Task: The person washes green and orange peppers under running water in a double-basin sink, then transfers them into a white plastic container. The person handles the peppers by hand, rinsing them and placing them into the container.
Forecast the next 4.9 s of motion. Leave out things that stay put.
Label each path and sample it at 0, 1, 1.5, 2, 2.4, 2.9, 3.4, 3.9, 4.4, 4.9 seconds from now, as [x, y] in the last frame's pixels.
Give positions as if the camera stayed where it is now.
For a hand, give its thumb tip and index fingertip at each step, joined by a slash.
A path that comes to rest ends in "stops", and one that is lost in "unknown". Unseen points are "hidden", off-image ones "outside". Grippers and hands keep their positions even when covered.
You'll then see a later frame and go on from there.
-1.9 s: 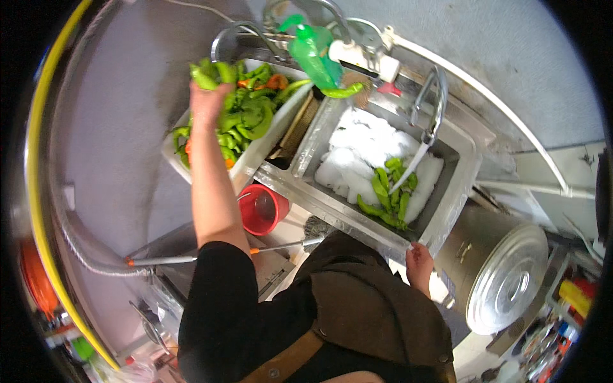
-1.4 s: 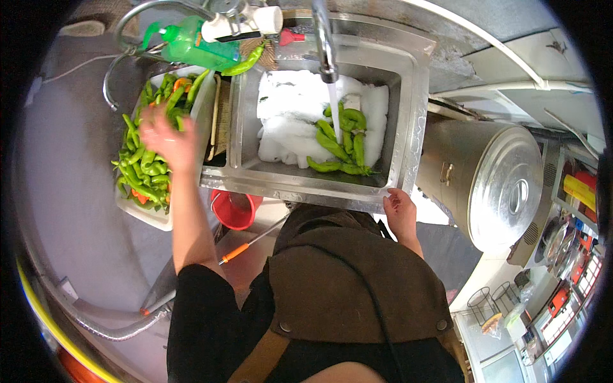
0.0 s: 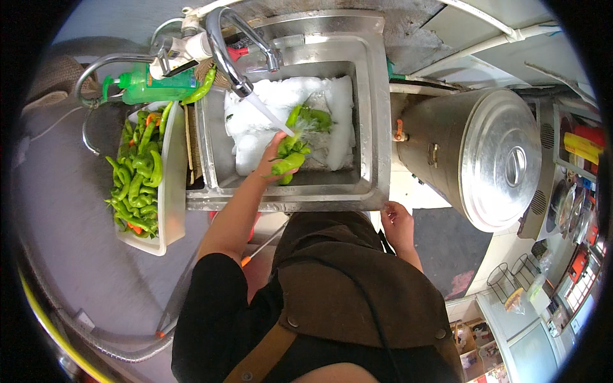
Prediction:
bunch of green peppers: [290, 156] [272, 133] [86, 228] [134, 220] [134, 220] [134, 220] [134, 220] [134, 220] [134, 220] hidden
bunch of green peppers: [314, 119] [314, 119] [314, 119] [314, 119] [311, 130] [328, 135] [326, 155] [308, 139] [270, 133] [126, 214]
left hand: [301, 163]/[293, 132] [274, 127]/[275, 115] [102, 214]/[93, 215] [112, 213]/[100, 234] [302, 137]/[299, 121] [313, 122]/[314, 107] [318, 145]/[310, 132] [309, 140]/[292, 122] [254, 144]/[237, 129] [129, 218]/[115, 221]
right hand: [383, 212]/[387, 203] [387, 197]/[394, 179] [368, 183]/[375, 157] [359, 181]/[366, 158] [380, 200]/[390, 184] [387, 216]/[394, 203] [388, 209]/[394, 197] [385, 205]/[391, 191] [360, 193]/[361, 177] [302, 183]/[296, 169]

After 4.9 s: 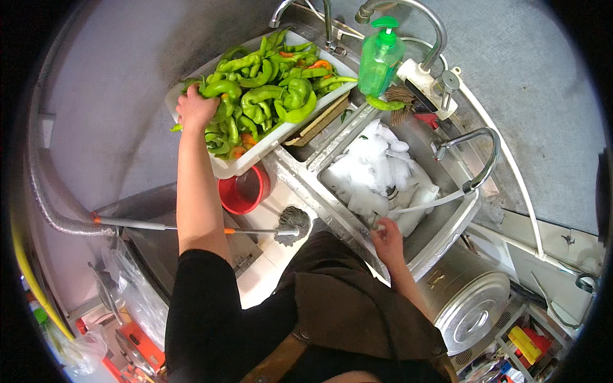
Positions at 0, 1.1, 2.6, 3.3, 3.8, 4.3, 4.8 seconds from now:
white plastic container: [261, 101] [261, 101] [265, 106] [267, 105] [279, 118] [314, 146] [373, 155]
chrome faucet handle: [438, 150] [444, 145] [419, 99] stops
left hand: [213, 99]/[194, 82] [174, 134]/[165, 133] [208, 140]/[205, 129] [212, 153]/[206, 139] [212, 163]/[216, 155] [233, 138]/[242, 133] [294, 129]/[310, 116]
right hand: [373, 234]/[378, 221] [442, 144]/[436, 148] [346, 98]/[356, 94] [337, 86]/[354, 73] [334, 116]/[358, 106] [360, 187]/[391, 191] [409, 229]/[430, 234]

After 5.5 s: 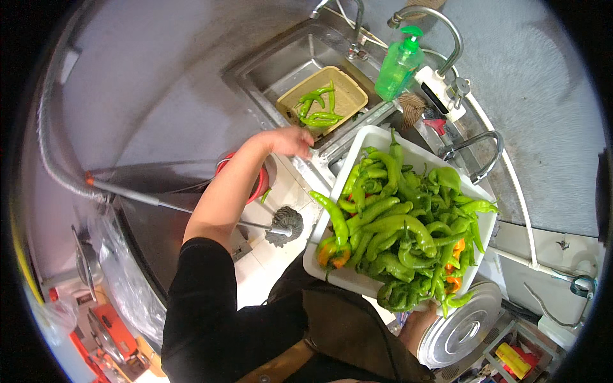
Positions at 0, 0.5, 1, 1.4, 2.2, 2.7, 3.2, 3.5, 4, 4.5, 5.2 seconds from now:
white plastic container: [402, 220] [399, 241] [396, 241] [398, 243] [393, 242] [386, 241] [386, 231] [397, 221] [380, 216] [367, 215] [339, 150]
bunch of slender green peppers: [319, 107] [319, 107] [319, 107] [325, 101] [323, 97] [330, 98] [295, 94] [273, 160] [257, 182] [230, 193] [182, 142]
left hand: [307, 158]/[311, 142] [359, 58]/[355, 48] [319, 120]/[325, 104] [321, 117]/[319, 111] [325, 97]/[312, 98] [326, 102]/[317, 100] [295, 94]/[293, 88] [271, 166]/[282, 158] [257, 194]/[268, 177] [233, 208]/[241, 194] [181, 145]/[189, 141]
right hand: [431, 298]/[438, 293] [426, 308]/[430, 304] [425, 311]/[427, 304] [428, 310]/[429, 301] [429, 315]/[426, 298] [427, 330]/[423, 305] [468, 321]/[469, 320] [476, 258]/[466, 257] [442, 270]/[446, 262] [431, 259]/[437, 248] [395, 182]/[398, 179]

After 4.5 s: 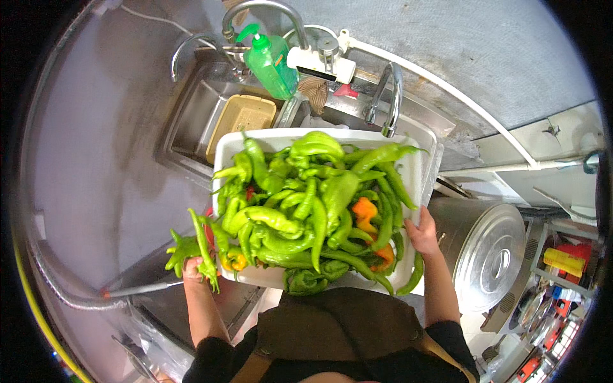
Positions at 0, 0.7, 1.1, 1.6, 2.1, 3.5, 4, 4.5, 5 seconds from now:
white plastic container: [318, 211] [254, 171] stops
long green pepper: [415, 276] [415, 276] [415, 276] [391, 225] [360, 170] hidden hidden hidden hidden
bunch of slender green peppers: [192, 249] [151, 224] [126, 241] [198, 255] [221, 263] [376, 177] [389, 175] [396, 200] [374, 212]
left hand: [201, 259]/[204, 245] [151, 228]/[156, 221] [125, 244]/[126, 228] [187, 272]/[178, 239] [210, 273]/[207, 230] [367, 171]/[359, 166] [372, 165]/[360, 155] [382, 190]/[375, 183] [356, 191]/[352, 182]
right hand: [408, 220]/[409, 206] [326, 168]/[330, 162] [351, 160]/[344, 160] [361, 189]/[361, 185] [334, 169]/[345, 161] [405, 163]/[413, 146] [413, 209]/[416, 197] [379, 142]/[378, 126] [368, 106]/[362, 111]

